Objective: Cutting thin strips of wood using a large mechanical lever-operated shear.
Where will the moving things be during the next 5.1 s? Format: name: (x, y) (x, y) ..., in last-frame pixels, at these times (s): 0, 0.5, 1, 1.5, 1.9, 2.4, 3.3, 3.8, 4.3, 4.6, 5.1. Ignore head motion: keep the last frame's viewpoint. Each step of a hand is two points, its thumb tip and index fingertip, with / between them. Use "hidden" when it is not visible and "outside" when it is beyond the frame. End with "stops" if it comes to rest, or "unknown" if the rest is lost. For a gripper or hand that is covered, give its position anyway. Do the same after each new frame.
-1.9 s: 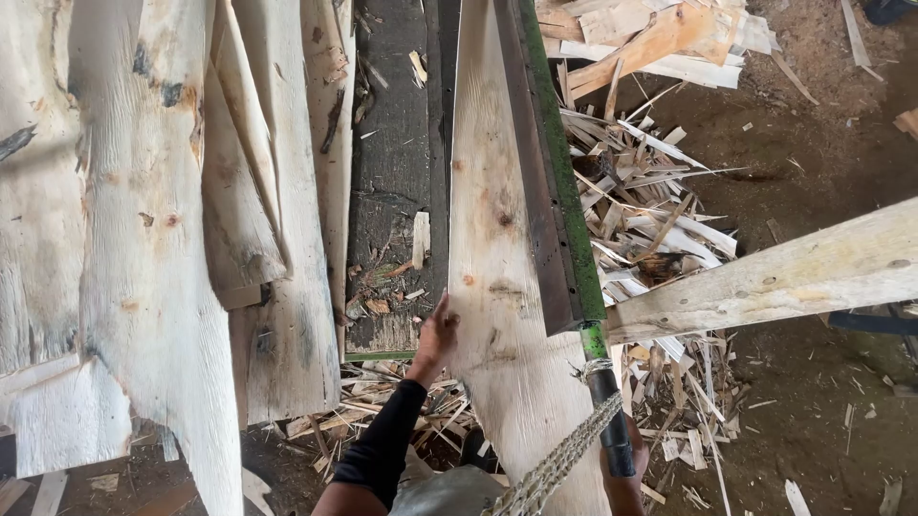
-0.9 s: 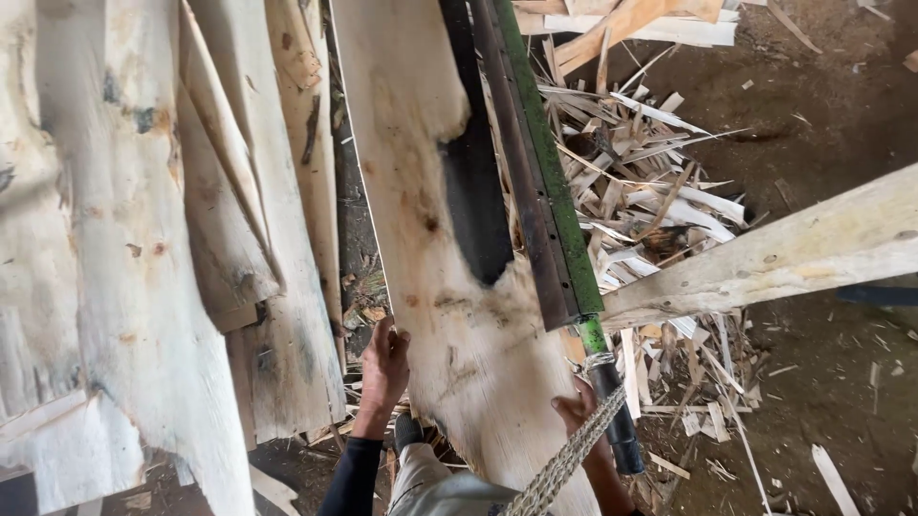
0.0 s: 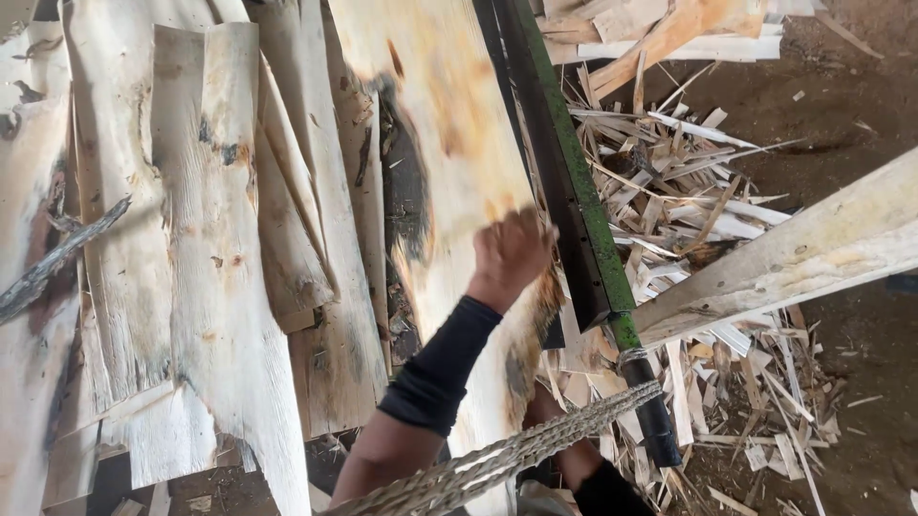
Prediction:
wide notched wood veneer sheet: (466, 215) (467, 243) (483, 233) (489, 245) (491, 247) (502, 253) (474, 243) (482, 254) (488, 264) (497, 262) (475, 246)
green shear lever with blade: (574, 179) (574, 179) (574, 179) (574, 179) (586, 196) (603, 195) (651, 193) (636, 183) (620, 195) (643, 211) (652, 209)
left hand: (541, 225)/(511, 226) (429, 437)/(389, 425) (431, 418)/(423, 420) (425, 403)/(401, 385) (422, 407)/(401, 388) (429, 392)/(411, 373) (419, 446)/(408, 427) unknown
right hand: (527, 365)/(516, 365) (521, 434)/(520, 430) (547, 488)/(546, 478) (564, 412)/(551, 410) (625, 432)/(626, 384) (627, 430)/(632, 378) (638, 427)/(641, 362) (628, 417)/(617, 369) (658, 416)/(613, 391) (625, 424)/(644, 367) (636, 427)/(656, 366)

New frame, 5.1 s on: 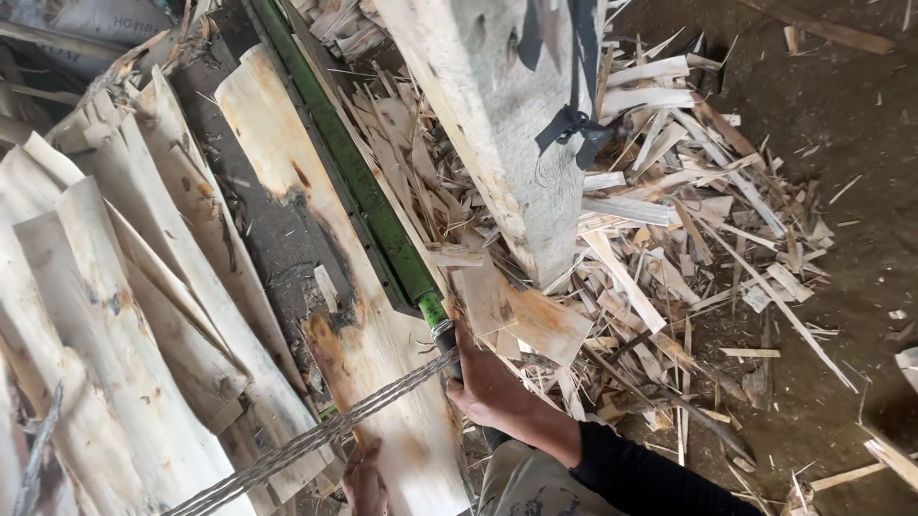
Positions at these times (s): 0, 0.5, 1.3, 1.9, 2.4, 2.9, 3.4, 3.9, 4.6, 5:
wide notched wood veneer sheet: (359, 272) (354, 280) (363, 275) (358, 275) (384, 256) (375, 269) (359, 268) (393, 258) (397, 259) (385, 273)
green shear lever with blade: (366, 201) (365, 201) (378, 206) (370, 214) (414, 207) (392, 214) (396, 210) (375, 205) (370, 209) (373, 220)
left hand: (378, 438)/(369, 430) (373, 438)/(368, 434) (374, 432)/(378, 432) (394, 442)/(395, 441) (372, 424)/(372, 420) (387, 415)/(388, 413) (390, 417)/(389, 411) (399, 428)/(399, 410) (405, 427)/(399, 413) (388, 409)/(389, 392)
right hand: (452, 381)/(461, 317) (461, 380)/(471, 317) (465, 382)/(477, 318) (451, 379)/(464, 316) (480, 382)/(487, 324) (460, 360)/(471, 333) (490, 364)/(492, 327) (469, 381)/(474, 348) (453, 388)/(456, 339) (454, 395)/(449, 345)

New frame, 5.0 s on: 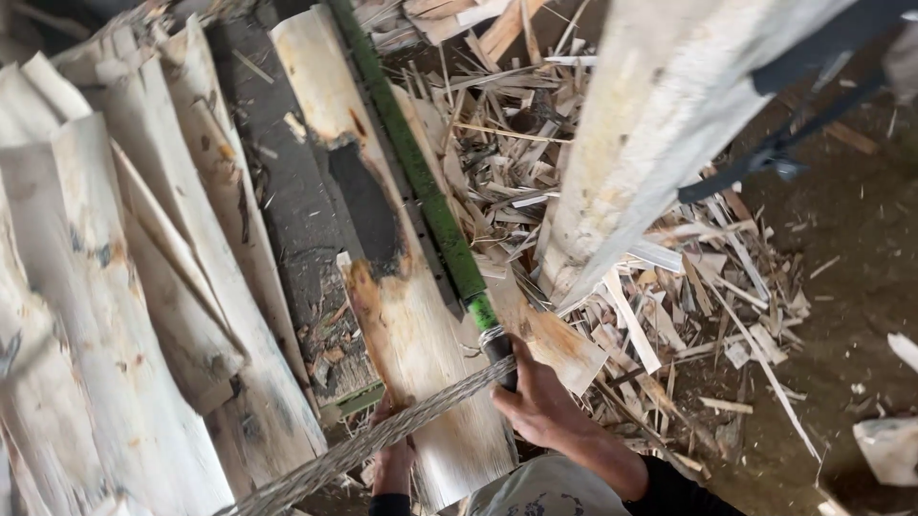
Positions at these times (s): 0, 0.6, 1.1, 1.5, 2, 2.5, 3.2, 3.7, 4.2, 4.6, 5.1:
wide notched wood veneer sheet: (413, 258) (402, 265) (404, 262) (437, 243) (407, 235) (395, 219) (396, 228) (401, 241) (405, 230) (415, 247) (407, 257)
green shear lever with blade: (427, 201) (433, 196) (440, 195) (463, 193) (422, 200) (419, 199) (418, 216) (438, 225) (437, 206) (432, 193) (436, 198)
left hand: (394, 399)/(396, 382) (407, 395)/(405, 384) (403, 394)/(399, 388) (414, 393)/(410, 386) (425, 379)/(412, 362) (416, 351)/(404, 337) (417, 351)/(405, 339) (411, 354)/(402, 338) (405, 365)/(409, 347) (426, 390)/(428, 387) (402, 392)/(400, 385)
right hand: (495, 393)/(499, 341) (503, 395)/(513, 336) (507, 389)/(522, 332) (525, 375)/(535, 333) (540, 382)/(538, 347) (542, 378)/(549, 337) (531, 380)/(540, 351) (535, 379)/(547, 352) (537, 368)/(540, 337) (532, 375)/(542, 340) (526, 374)/(540, 335)

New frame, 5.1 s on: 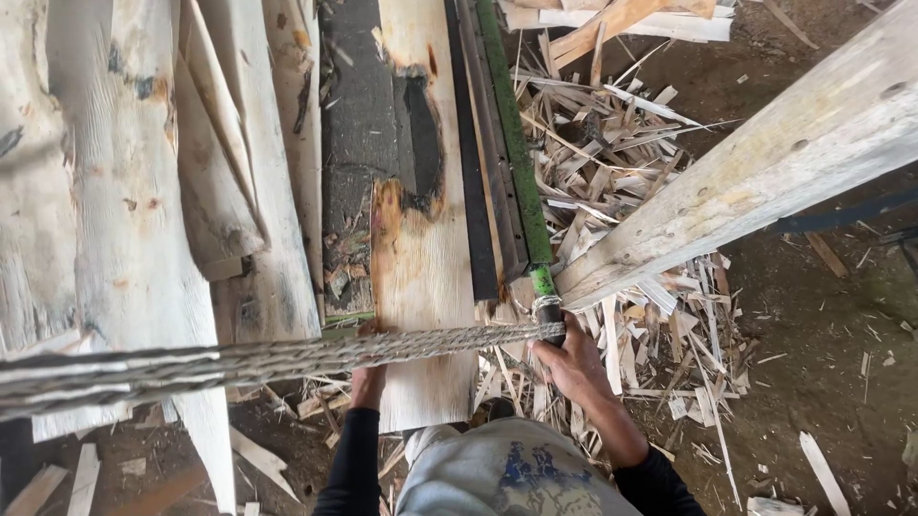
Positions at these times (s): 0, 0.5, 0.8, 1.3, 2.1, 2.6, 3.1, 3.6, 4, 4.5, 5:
wide notched wood veneer sheet: (448, 201) (430, 203) (438, 210) (429, 198) (231, 203) (279, 239) (272, 224) stops
green shear lever with blade: (514, 151) (523, 164) (534, 172) (506, 158) stops
pale wood strip with knots: (554, 162) (554, 162) (554, 162) (554, 162) (539, 177) (527, 154) (546, 104) (189, 170) (218, 210) (227, 214) (220, 220)
orange-stained wood strip: hidden hidden hidden hidden (490, 145) (529, 130) (599, 103) (450, 152) (355, 184) (258, 217) (257, 228)
left hand: (387, 329)/(384, 323) (357, 343)/(334, 326) (415, 320)/(392, 294) (435, 327)/(411, 281) (191, 371)/(193, 348) (303, 353)/(297, 338) (409, 287)/(404, 266) (290, 225)/(280, 215) (307, 268)/(289, 263) (310, 258)/(302, 261) (311, 266)/(277, 268)
right hand: (533, 342)/(551, 314) (543, 335)/(545, 315) (551, 341)/(559, 322) (502, 316)/(497, 285) (509, 315)/(510, 310) (538, 279)/(538, 287) (607, 277)/(610, 274) (452, 274)/(457, 228) (579, 276)/(578, 266) (474, 361)/(476, 350) (446, 357)/(449, 340)

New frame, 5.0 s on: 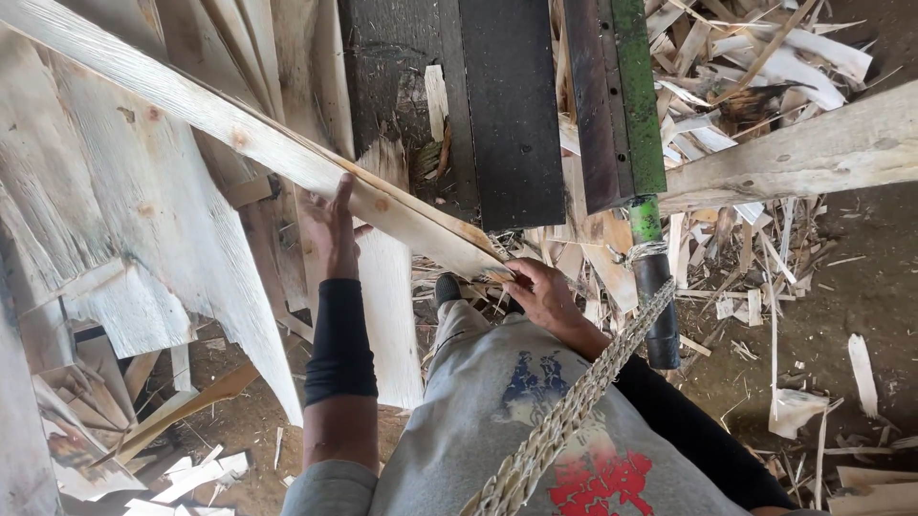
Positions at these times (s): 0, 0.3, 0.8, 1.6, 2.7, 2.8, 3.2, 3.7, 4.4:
green shear lever with blade: (624, 107) (624, 107) (624, 107) (614, 74) (599, 64) (579, 72) (595, 56) (620, 3) (620, 3)
pale wood strip with knots: (237, 136) (236, 141) (206, 189) stops
orange-stained wood strip: (280, 132) (285, 130) (300, 126) (308, 119) (301, 113) (296, 106) (281, 104) (324, 99) (362, 87)
left hand: (350, 179)/(308, 177) (338, 187)/(318, 184) (351, 172)/(366, 165) (379, 128)/(367, 122) (382, 102)/(373, 104) (388, 103)/(377, 98) (364, 102)/(326, 95) (406, 200)/(385, 174) (389, 182)/(370, 163)
right hand: (505, 283)/(507, 263) (519, 271)/(517, 255) (587, 243)/(594, 230) (608, 306)/(622, 277) (606, 290)/(622, 260) (588, 292)/(608, 268) (600, 300)/(622, 278) (584, 294)/(580, 276) (532, 307)/(528, 295)

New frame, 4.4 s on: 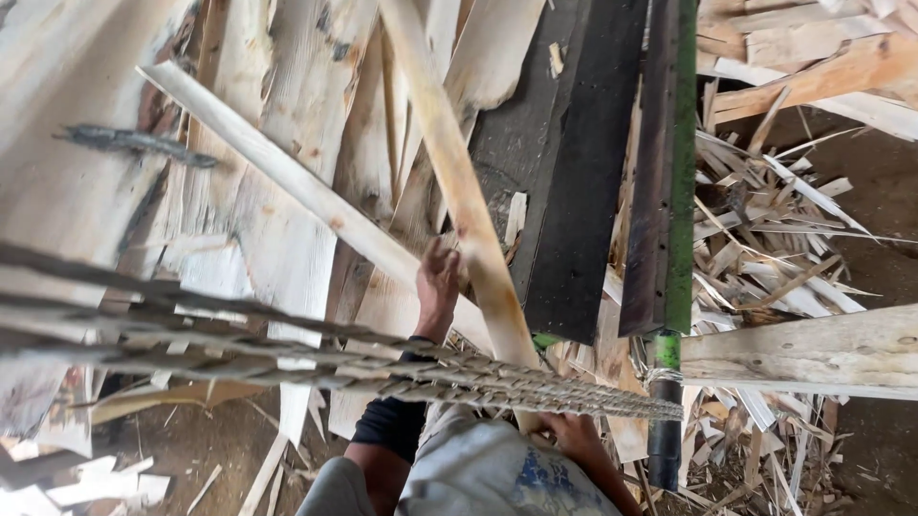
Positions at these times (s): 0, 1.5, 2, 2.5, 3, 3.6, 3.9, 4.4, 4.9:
green shear lever with blade: (668, 193) (676, 207) (686, 183) (647, 183) (671, 194) stops
pale wood strip with knots: (327, 212) (378, 212) (417, 206) (384, 177) (481, 195) (477, 222) (469, 206) (474, 211) (474, 215)
orange-stained wood strip: (462, 186) (491, 164) (491, 164) (491, 164) (495, 182) (500, 204) (506, 200) (494, 199) (452, 164)
left hand: (456, 260)/(444, 242) (482, 228)/(459, 218) (512, 228)/(486, 218) (500, 228)/(491, 217) (501, 304)/(501, 288) (496, 338)/(495, 333) (484, 324)/(483, 320) (482, 304)/(480, 316) (487, 299)/(473, 287)
right hand: (540, 416)/(539, 403) (666, 414)/(655, 378) (641, 419)/(658, 390) (614, 418)/(635, 393) (588, 426)/(589, 406) (516, 311)/(514, 309) (545, 373)/(542, 375) (537, 349)/(546, 344) (531, 409)/(534, 396)

